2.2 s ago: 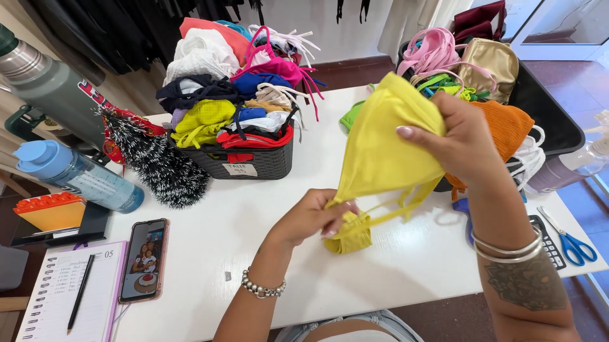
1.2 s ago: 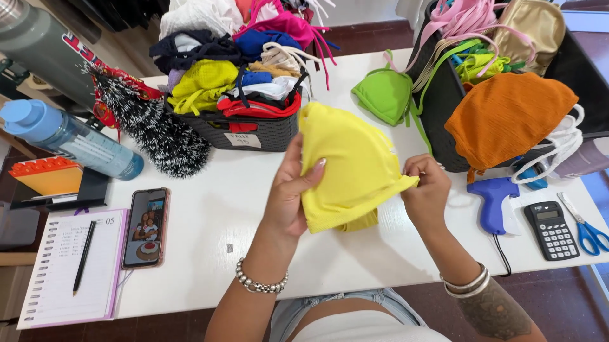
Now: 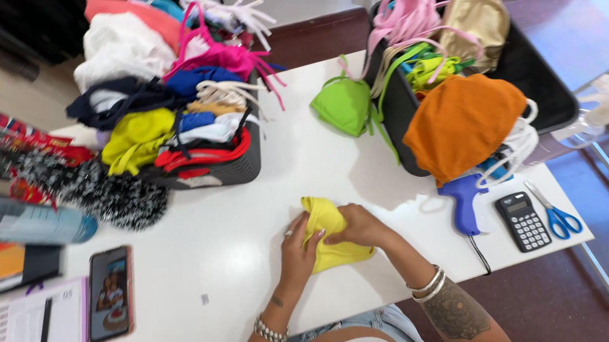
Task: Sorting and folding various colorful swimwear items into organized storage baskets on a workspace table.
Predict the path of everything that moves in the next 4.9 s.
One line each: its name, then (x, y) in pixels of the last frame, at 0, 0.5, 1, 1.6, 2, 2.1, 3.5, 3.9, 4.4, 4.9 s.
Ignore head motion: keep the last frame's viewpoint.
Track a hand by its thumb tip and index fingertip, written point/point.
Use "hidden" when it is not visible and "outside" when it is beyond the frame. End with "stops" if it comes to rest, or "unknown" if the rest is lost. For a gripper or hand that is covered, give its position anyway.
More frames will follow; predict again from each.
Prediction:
yellow bikini top: (333, 239) (334, 229) (363, 217) stops
orange bikini top: (464, 123) (464, 123) (490, 104) (482, 43) outside outside outside (507, 10) (584, 6) outside
left hand: (319, 232)/(309, 213) (329, 231)/(305, 205) (427, 143)/(459, 134) (424, 46)/(440, 19) outside outside (381, 28)/(374, 15) (384, 84)/(389, 74) (516, 29)/outside (426, 94)/(432, 94)
right hand: (326, 243)/(334, 233) (428, 222)/(423, 195) (521, 193)/(520, 185) (496, 83)/(513, 18) (484, 13)/outside (470, 57)/(443, 30) outside outside (553, 47)/outside (584, 12)/outside

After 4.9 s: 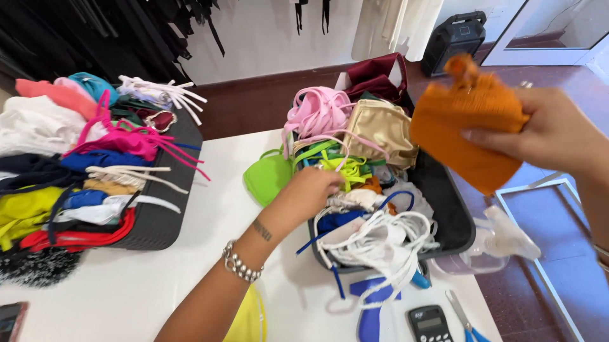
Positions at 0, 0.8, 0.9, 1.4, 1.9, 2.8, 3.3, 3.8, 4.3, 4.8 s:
orange bikini top: (468, 128) (387, 119) (381, 125) (337, 148) (343, 179) (351, 178) stops
white bikini top: (379, 243) (379, 243) (379, 243) (379, 243) (379, 243) (387, 250) (381, 228) (386, 221) (381, 213) (387, 207)
royal blue bikini top: (338, 221) (338, 221) (338, 221) (338, 221) (338, 221) (338, 221) (350, 212) (351, 256) stops
left hand: (334, 188)/(342, 188) (344, 202)/(349, 204) (342, 201)/(346, 203) (335, 211)/(336, 218) (338, 207)/(336, 211) (349, 257)/(354, 228) (362, 211)/(356, 201) (352, 207)/(354, 181) (336, 237)/(354, 191) (331, 234)/(346, 173)
right hand: (473, 138)/(473, 121) (401, 147)/(386, 139) (393, 159)/(371, 138) (336, 159)/(328, 145) (374, 197)/(346, 187) (409, 274)/(394, 261) (401, 213)/(403, 220) (387, 187)/(387, 193) (381, 185)/(373, 183) (404, 181)/(395, 177)

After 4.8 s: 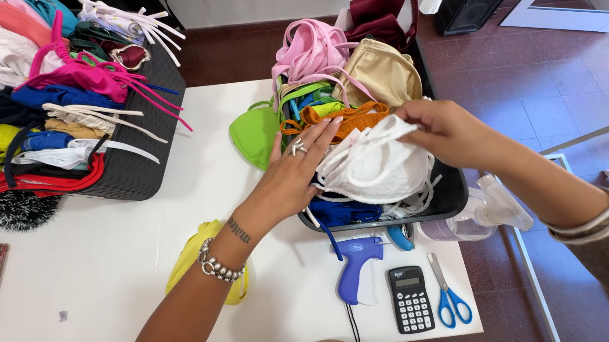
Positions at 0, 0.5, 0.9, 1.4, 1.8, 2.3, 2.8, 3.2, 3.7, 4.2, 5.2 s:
white bikini top: (379, 163) (379, 210) (376, 206) (415, 171) (444, 170) (365, 221) (347, 212) (347, 208) (378, 201) stops
gold satin bikini top: (383, 74) (383, 74) (383, 74) (383, 74) (383, 74) (383, 74) (383, 74) (383, 74) (383, 74) (383, 74) (410, 85)
royal blue bikini top: (343, 212) (343, 212) (340, 184) (351, 189) (356, 188) (352, 167) (352, 164) (340, 166) (346, 174) stops
left hand: (317, 190)/(337, 124) (313, 184)/(345, 133) (325, 196)/(315, 196) (318, 206)/(326, 216) (321, 200)/(327, 208) (324, 185)/(325, 183) (330, 177)/(326, 181) (328, 186)/(337, 173) (348, 214)/(357, 202) (318, 209)/(340, 210) (333, 210)/(336, 212)
right hand: (400, 136)/(390, 132) (395, 263)/(369, 193) (389, 213)/(376, 208) (445, 165)/(422, 150) (499, 160)/(466, 150) (399, 256)/(370, 229) (377, 224)/(348, 207) (351, 217)/(340, 202) (454, 149)/(445, 144) (433, 103)/(426, 84) (426, 87)/(418, 79)

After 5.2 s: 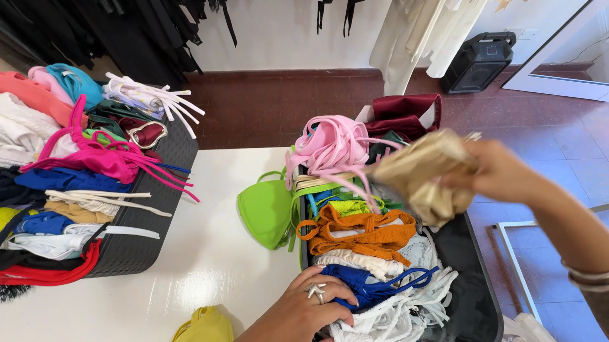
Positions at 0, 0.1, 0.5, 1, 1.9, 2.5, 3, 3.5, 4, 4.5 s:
gold satin bikini top: (428, 176) (444, 155) (408, 179) (402, 181) (418, 200) (423, 176) (413, 179) (415, 187) (419, 173) (404, 169)
burgundy satin bikini piece: (404, 115) (404, 115) (404, 115) (404, 115) (393, 132) (399, 122) stops
left hand: (345, 323)/(348, 324) (347, 329)/(349, 322) (338, 333)/(348, 324) (334, 336)/(349, 328) outside/(352, 330) (342, 336)/(360, 321) outside/(351, 331) outside/(352, 328) outside outside
right hand: (446, 183)/(437, 173) (451, 164)/(447, 157) (421, 184)/(420, 165) (422, 180)/(403, 140) (410, 153)/(396, 141) (438, 191)/(421, 174) (425, 164)/(416, 159) (427, 168)/(445, 143) (423, 155)/(451, 147) unknown

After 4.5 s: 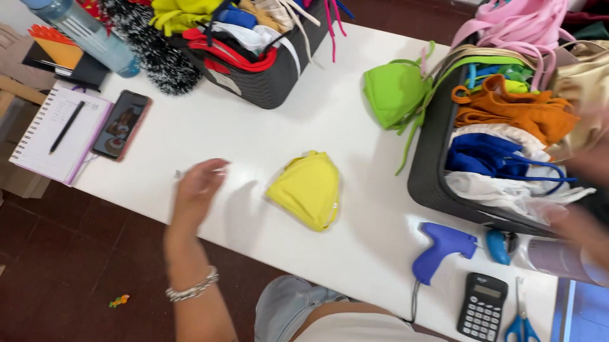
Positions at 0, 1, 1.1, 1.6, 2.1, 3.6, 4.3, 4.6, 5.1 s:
yellow bikini top: (306, 190) (448, 244) outside (574, 144) (575, 144) (582, 138) stops
lime green bikini top: (396, 93) (396, 93) (396, 93) (396, 93) (396, 93) (389, 95) (363, 120) (352, 137) (360, 150)
left hand: (226, 177)/(224, 162) (399, 270)/(405, 193) (424, 257)/(435, 193) (493, 224)/(505, 192) (466, 192)/(476, 179) (376, 102)/(359, 75) (357, 122)/(362, 103) (339, 141)/(354, 122) (344, 156)/(362, 138)

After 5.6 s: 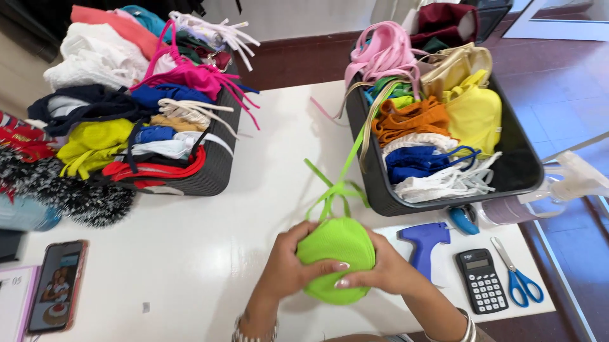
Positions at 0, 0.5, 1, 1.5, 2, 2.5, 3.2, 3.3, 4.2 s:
lime green bikini top: (336, 258) (323, 289) (271, 313) (221, 280) (586, 104) (500, 104) (469, 133) (466, 135) (518, 134)
left hand: (344, 264)/(329, 237) (324, 301)/(313, 265) unknown
right hand: (338, 279)/(334, 224) (344, 303)/(340, 243) (336, 325)/(253, 273) (397, 261)/(382, 240) (539, 156)/(541, 90) (500, 126)/(483, 95) (473, 141)/(465, 124) (468, 141)/(459, 123) (459, 296)/(426, 254)

